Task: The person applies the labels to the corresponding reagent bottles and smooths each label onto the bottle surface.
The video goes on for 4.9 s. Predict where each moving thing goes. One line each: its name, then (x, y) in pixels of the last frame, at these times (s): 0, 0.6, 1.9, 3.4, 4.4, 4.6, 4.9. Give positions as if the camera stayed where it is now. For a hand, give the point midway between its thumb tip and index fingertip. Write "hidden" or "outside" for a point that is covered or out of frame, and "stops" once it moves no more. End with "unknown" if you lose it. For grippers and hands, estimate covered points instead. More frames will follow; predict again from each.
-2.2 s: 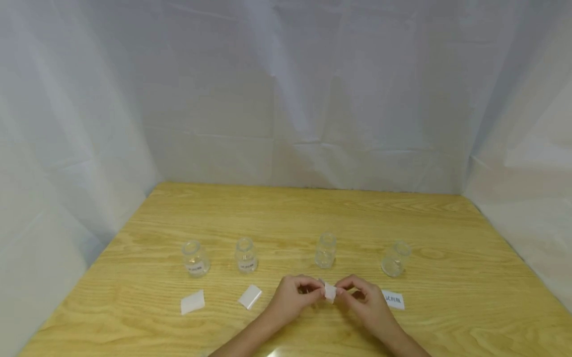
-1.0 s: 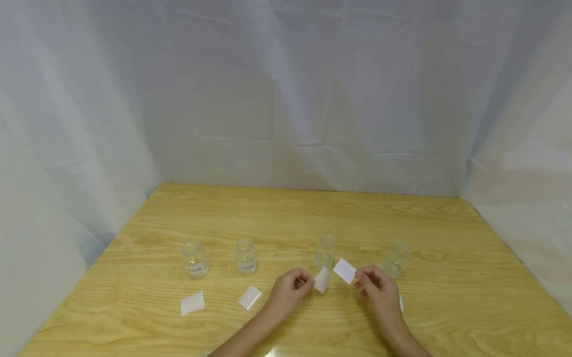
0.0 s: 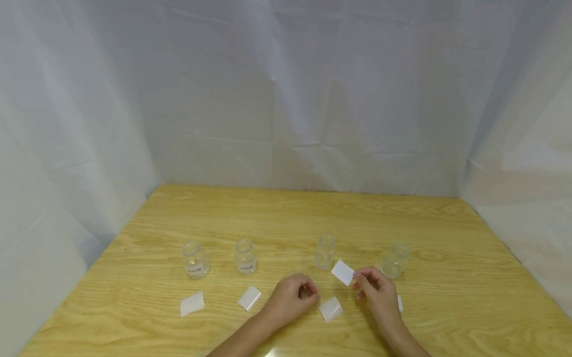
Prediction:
white printed label: (343, 272) (335, 280) (336, 283) (327, 267) stops
left hand: (310, 292) (330, 288) (320, 279) (311, 261) stops
right hand: (345, 271) (334, 279) (332, 278) (326, 265) stops

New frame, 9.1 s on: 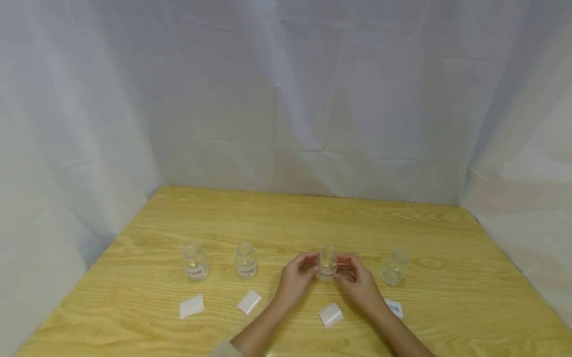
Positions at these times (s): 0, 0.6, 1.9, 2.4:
right hand: (325, 263) (321, 265) (328, 261) (346, 268)

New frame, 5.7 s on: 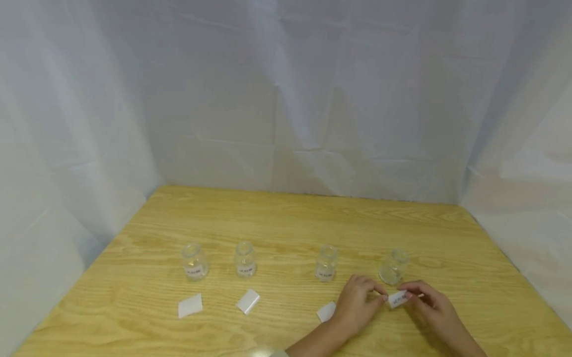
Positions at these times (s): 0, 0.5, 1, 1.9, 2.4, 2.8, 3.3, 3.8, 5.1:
white printed label: (398, 298) (402, 302) (403, 304) (394, 297) (394, 293) (395, 288) (407, 279) (417, 273) (399, 284)
glossy label backing paper: hidden hidden hidden hidden (391, 295) (390, 289) (378, 274) (399, 309) (393, 317)
left hand: (377, 292) (386, 300) (386, 301) (382, 292) (378, 290) (372, 284) (360, 275) (376, 301) (386, 291)
right hand: (392, 287) (392, 286) (391, 286) (383, 292) (388, 289) (395, 285) (407, 278) (416, 274) (399, 282)

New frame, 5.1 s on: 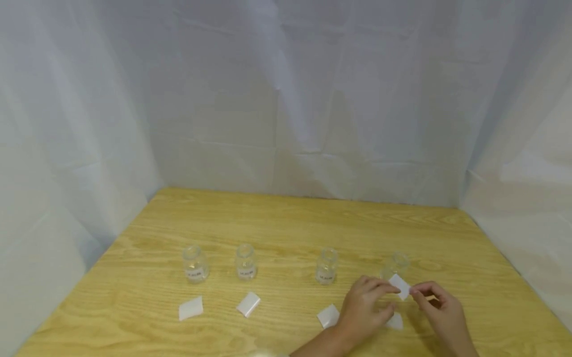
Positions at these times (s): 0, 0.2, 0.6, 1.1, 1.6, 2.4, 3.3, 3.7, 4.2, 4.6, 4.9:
left hand: (386, 294) (391, 295) (389, 292) (383, 285) (382, 284) (381, 278) (380, 275) stops
right hand: (399, 285) (395, 288) (389, 288) (395, 282) (395, 284) (396, 283) (396, 278) stops

